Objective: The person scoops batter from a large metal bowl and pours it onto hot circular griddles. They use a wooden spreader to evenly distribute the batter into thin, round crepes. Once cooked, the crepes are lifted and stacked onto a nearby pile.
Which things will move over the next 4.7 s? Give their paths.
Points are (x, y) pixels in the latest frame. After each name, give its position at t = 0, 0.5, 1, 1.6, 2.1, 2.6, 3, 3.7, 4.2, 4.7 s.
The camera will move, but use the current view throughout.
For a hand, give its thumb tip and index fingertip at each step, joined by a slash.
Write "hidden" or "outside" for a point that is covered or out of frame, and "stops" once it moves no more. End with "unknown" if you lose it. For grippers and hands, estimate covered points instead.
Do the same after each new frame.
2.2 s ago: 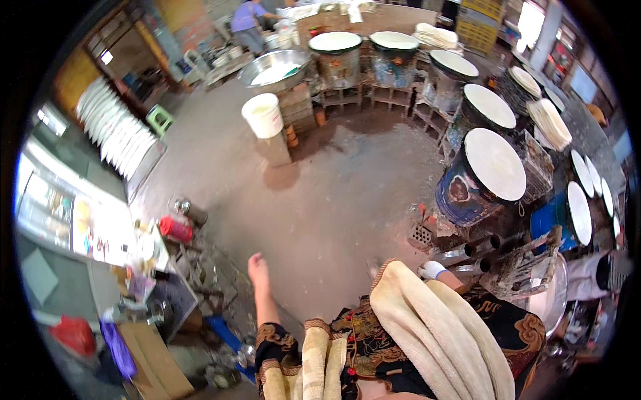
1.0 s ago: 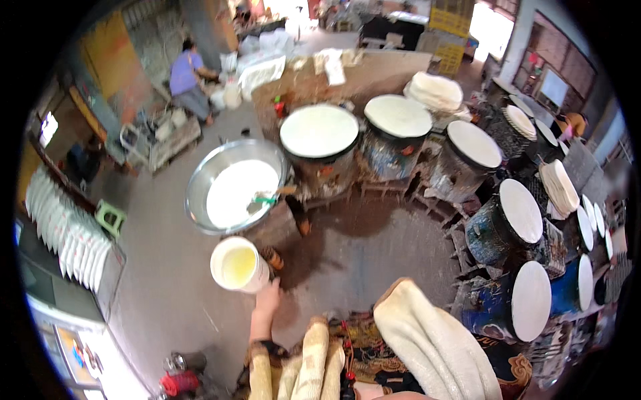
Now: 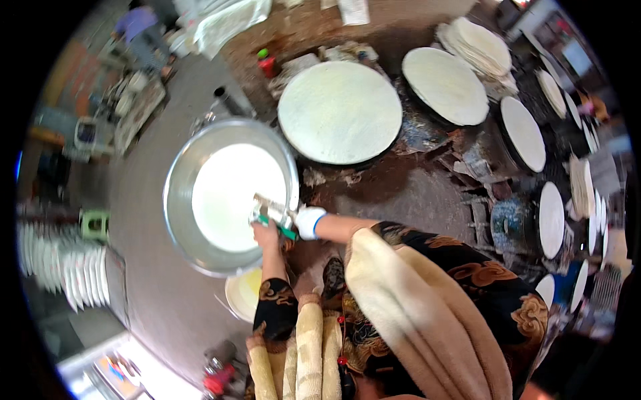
metal ladle with green handle: (266, 222) (216, 248) (207, 214) (397, 110) (401, 98) (383, 75) (421, 69) (443, 64) (443, 61) (406, 95)
long flat spreader with wooden handle: (276, 208) (295, 210) (259, 175) (354, 107) (336, 156) (332, 124) (373, 115) (399, 112) (402, 108) (367, 120)
thin round crepe: (445, 86) (445, 86) (445, 86) (445, 86) (421, 92) (447, 73) (480, 49) (473, 40) stops
left hand: (269, 221)/(249, 221) (221, 245)/(209, 240) (200, 215)/(210, 201) (372, 135)/(364, 122) (341, 144)/(331, 124) (338, 115)/(331, 104) (378, 106)/(367, 95) (402, 101)/(386, 96) (403, 99)/(392, 93) (396, 118)/(399, 126)
right hand: (300, 230)/(292, 213) (352, 238)/(345, 224) (290, 199)/(290, 205) (404, 160)/(389, 155) (468, 94)/(476, 93) (484, 63)/(484, 69) (499, 20)/(502, 21) (484, 61)/(483, 58) (489, 66)/(487, 63) (433, 99)/(423, 98)

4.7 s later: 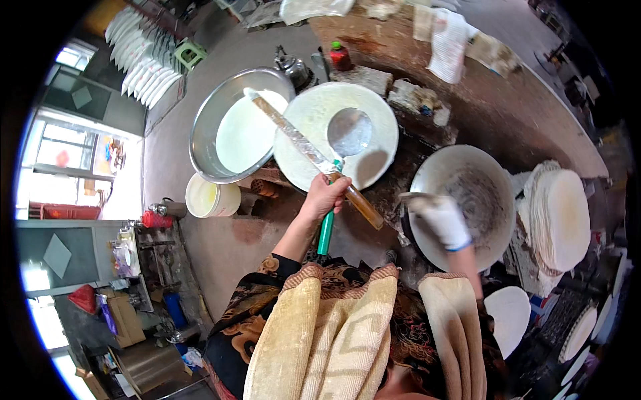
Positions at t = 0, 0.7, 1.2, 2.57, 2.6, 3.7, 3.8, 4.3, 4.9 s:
metal ladle with green handle: (339, 165) (252, 161) (258, 158) (190, 106) (191, 108) (470, 241) (479, 241) (494, 217) (486, 167)
long flat spreader with wooden handle: (314, 157) (270, 140) (272, 154) (247, 112) (259, 115) (462, 271) (466, 275) (477, 263) (485, 251)
left hand: (349, 180)/(346, 189) (253, 167)/(253, 172) (259, 161)/(259, 165) (189, 107)/(188, 110) (191, 109)/(190, 112) (468, 242)/(467, 247) (478, 244)/(475, 247) (482, 200)/(498, 215) (464, 155)/(485, 158)
right hand: (414, 204)/(413, 195) (285, 146)/(291, 145) (284, 162)/(290, 162) (273, 132)/(278, 139) (282, 137)/(288, 143) (430, 296)/(423, 285) (437, 296)/(431, 286) (440, 282)/(447, 282) (446, 270)/(449, 269)

